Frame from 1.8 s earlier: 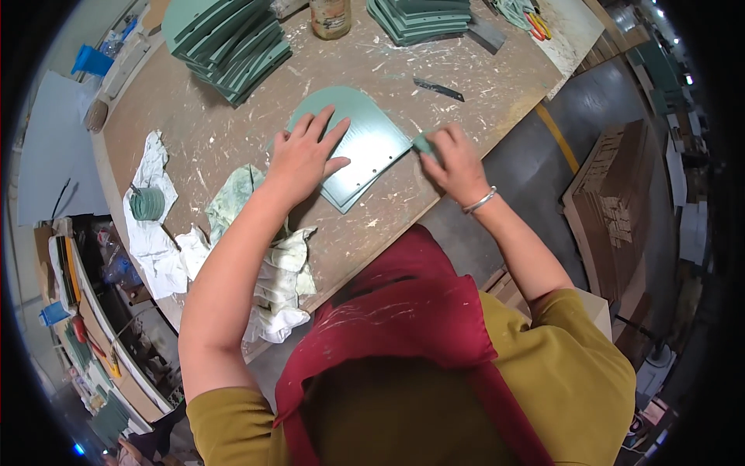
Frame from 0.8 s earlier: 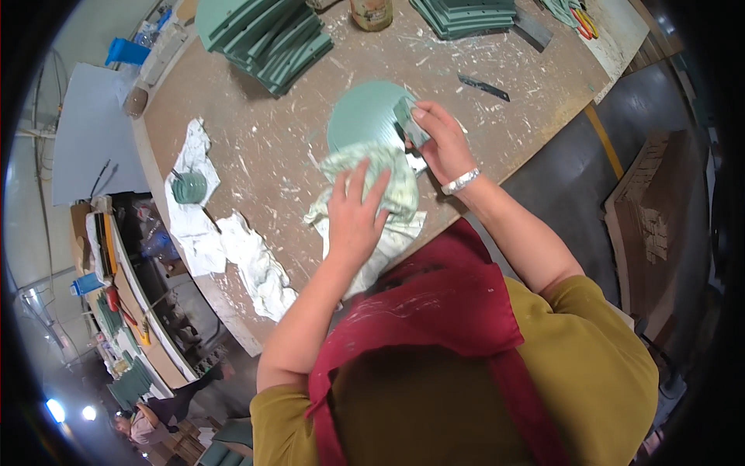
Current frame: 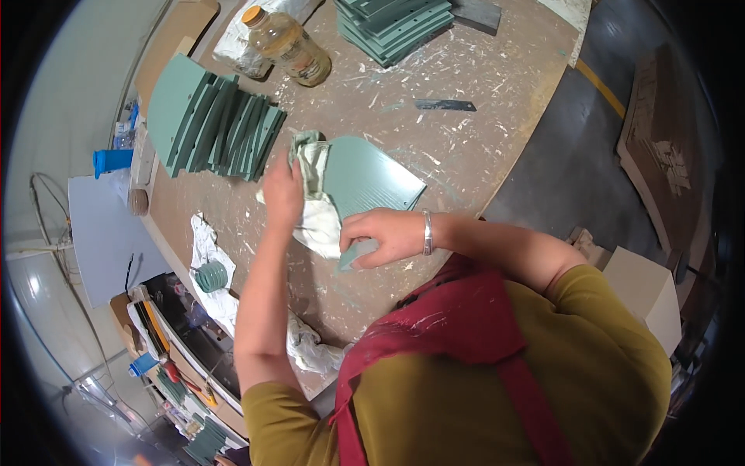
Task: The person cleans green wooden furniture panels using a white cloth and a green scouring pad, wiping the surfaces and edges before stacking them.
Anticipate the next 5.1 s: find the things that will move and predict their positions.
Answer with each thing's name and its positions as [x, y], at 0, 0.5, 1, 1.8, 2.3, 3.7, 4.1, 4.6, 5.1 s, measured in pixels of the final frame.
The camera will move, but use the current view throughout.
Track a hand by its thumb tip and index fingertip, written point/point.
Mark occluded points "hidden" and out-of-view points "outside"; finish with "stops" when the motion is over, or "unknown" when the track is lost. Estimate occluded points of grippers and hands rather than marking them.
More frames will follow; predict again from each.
green arched wooden panel: [368, 183] [385, 183] [354, 194] [321, 207] [347, 198] [368, 192] [364, 192] [363, 197] [369, 189]
green scouring pad: [356, 252] [353, 253] [382, 221] [450, 137] [397, 127] hidden [328, 204] [353, 150] [382, 92]
green-stained white cloth: [310, 196] [358, 160] [290, 239] [274, 246] stops
left hand: [302, 157]/[295, 144] [384, 147]/[381, 129] [290, 220]/[268, 200] [288, 241]/[276, 234] [411, 206]/[380, 186] [422, 186]/[388, 165] stops
right hand: [359, 269]/[349, 251] [354, 269]/[346, 249] [388, 229]/[374, 214] [457, 129]/[437, 123] [394, 124]/[388, 121] [343, 209]/[335, 207] [334, 198]/[331, 191] [334, 191]/[331, 184] [378, 98]/[381, 89]

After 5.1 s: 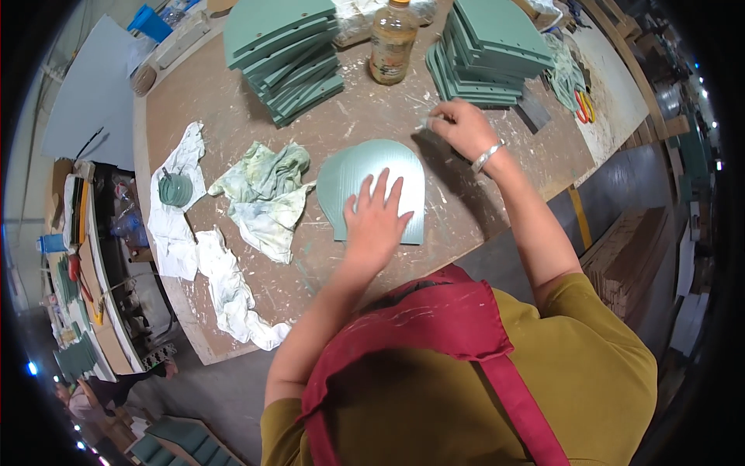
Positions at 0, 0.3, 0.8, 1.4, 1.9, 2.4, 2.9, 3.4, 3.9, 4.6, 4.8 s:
green scouring pad: [432, 122] [410, 147] [426, 163] [424, 154] [407, 148] [421, 152] [430, 183] [438, 233] [415, 142] stops
right hand: [428, 125]/[431, 120] [411, 150]/[415, 140] [427, 165]/[423, 152] [430, 155]/[410, 142] [423, 154]/[403, 142] [431, 166]/[421, 146] [436, 203]/[430, 183] [441, 243]/[442, 218] [417, 149]/[418, 134] stops

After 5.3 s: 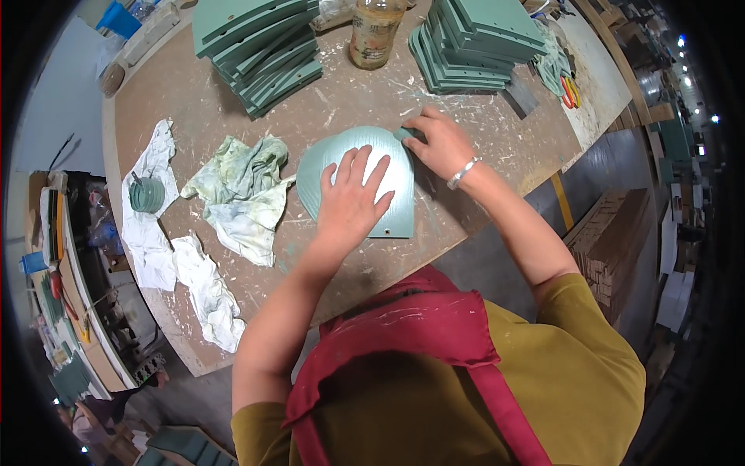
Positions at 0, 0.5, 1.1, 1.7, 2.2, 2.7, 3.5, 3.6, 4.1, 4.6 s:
green arched wooden panel: [369, 182] [370, 185] [366, 187] [375, 187] [377, 194] [375, 196] [369, 204] [368, 205] [368, 210] [366, 211]
green scouring pad: [404, 135] [409, 133] [420, 126] [430, 246] [356, 255] [393, 244] [438, 190] [436, 192] [437, 200] [438, 201]
left hand: [387, 195]/[385, 161] [386, 196]/[384, 162] [380, 199]/[380, 163] [372, 202]/[380, 172] [375, 194]/[378, 165] [372, 193]/[376, 163] [373, 194]/[371, 161] [373, 191]/[370, 160] [363, 150]/[338, 151] [362, 150]/[335, 153]
right hand: [412, 143]/[412, 131] [414, 137]/[414, 123] [422, 133]/[423, 119] [429, 259]/[438, 234] [366, 271]/[368, 253] [397, 257]/[399, 237] [441, 193]/[437, 177] [440, 197]/[435, 180] [443, 203]/[432, 188] [443, 204]/[432, 191]

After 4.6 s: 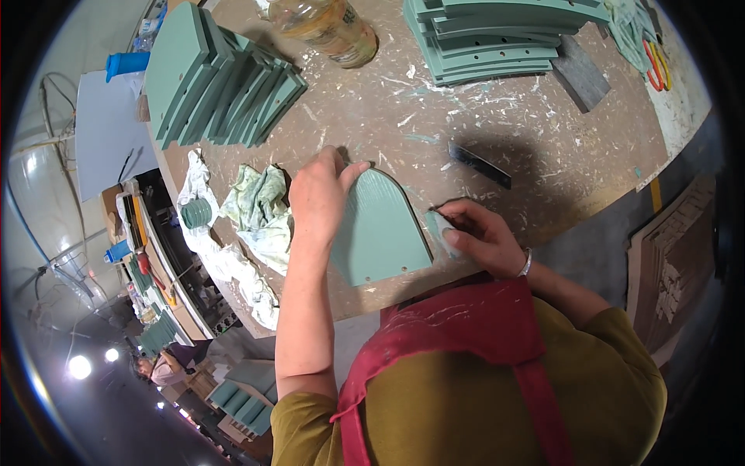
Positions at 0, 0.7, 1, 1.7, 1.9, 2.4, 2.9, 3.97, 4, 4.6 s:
green arched wooden panel: [377, 226] [363, 222] [375, 221] [366, 216] [366, 216] [393, 203] [380, 207] [373, 218] stops
green scouring pad: [442, 232] [370, 271] [387, 273] [403, 245] [403, 246] [386, 256] [381, 252] [415, 222] [413, 230] [451, 157]
green-stained white cloth: [257, 216] [274, 208] [329, 189] [271, 234] [262, 233] stops
left hand: [363, 166]/[335, 172] [270, 200]/[258, 182] [377, 175]/[383, 153] [288, 201]/[267, 185] [300, 196]/[287, 174] [391, 145]/[387, 135] [380, 152]/[381, 143] [352, 212]/[335, 182] [354, 210]/[338, 180] [373, 199]/[365, 170]
right hand: [447, 237]/[439, 217] [380, 288]/[365, 265] [385, 284]/[374, 264] [383, 260]/[381, 239] [383, 259]/[381, 238] [376, 263]/[368, 246] [369, 260]/[368, 245] [414, 227]/[408, 207] [414, 232]/[408, 211] [453, 180]/[436, 152]

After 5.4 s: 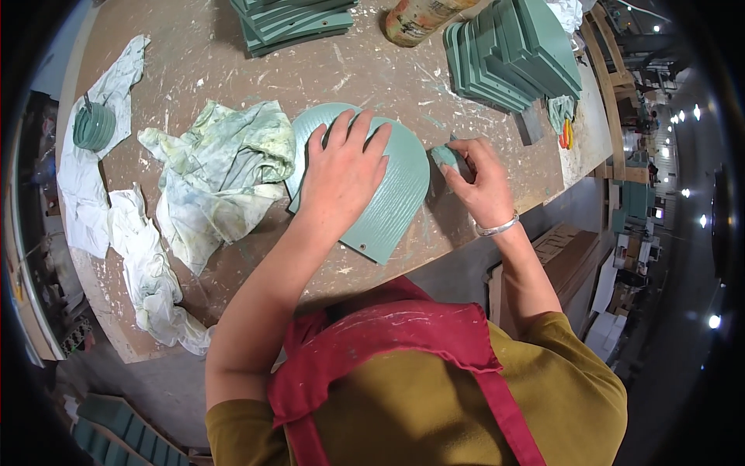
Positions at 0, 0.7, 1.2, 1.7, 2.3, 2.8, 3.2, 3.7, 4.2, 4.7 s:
green arched wooden panel: [367, 184] [392, 182] [392, 182] [359, 187] [352, 188] [352, 189] hidden hidden hidden [352, 189]
green scouring pad: [446, 160] [333, 181] [190, 126] [223, 83] stops
dark metal blade: [468, 157] [468, 157] [455, 148] [452, 146] [418, 167] [421, 171] [423, 173] [424, 187] [430, 183] [470, 185]
left hand: [380, 161]/[386, 128] [341, 193]/[327, 164] [206, 139]/[171, 120] [400, 211]/[414, 169] [403, 207]/[390, 153] [402, 208]/[391, 153] unknown
right hand: [447, 170]/[455, 147] [368, 187]/[365, 151] [462, 167]/[466, 160] [458, 157]/[457, 148] [430, 176]/[423, 166] [435, 178]/[425, 170] [436, 179]/[426, 170] [433, 181]/[422, 174] [432, 174]/[423, 168] [459, 186]/[453, 176]

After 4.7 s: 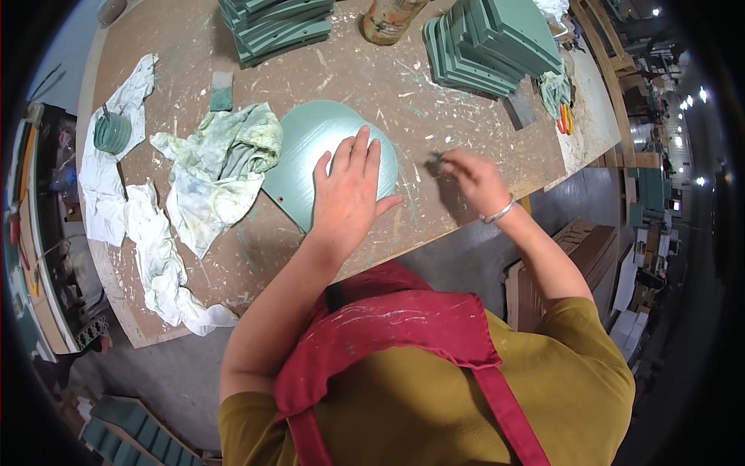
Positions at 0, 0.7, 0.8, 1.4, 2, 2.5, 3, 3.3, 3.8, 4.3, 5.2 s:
green scouring pad: [221, 92] [221, 92] [221, 92] [225, 102] [403, 116] [410, 165] [419, 162] [421, 165] [408, 153] [435, 160] [408, 170]
dark metal blade: [436, 158] [447, 129] [452, 138] stops
left hand: [391, 197]/[375, 146] [392, 167]/[392, 135] [389, 163]/[387, 135] [377, 158]/[371, 124] [364, 160]/[361, 125] [361, 158]/[361, 124] unknown
right hand: [446, 171]/[440, 163] [452, 139]/[452, 130] [440, 127]/[439, 111] [243, 95]/[218, 89] [418, 116]/[398, 110] [411, 178]/[421, 155] [411, 171]/[430, 155] [413, 174]/[433, 161] [401, 164]/[424, 158] [428, 167]/[445, 154] [424, 180]/[414, 157]

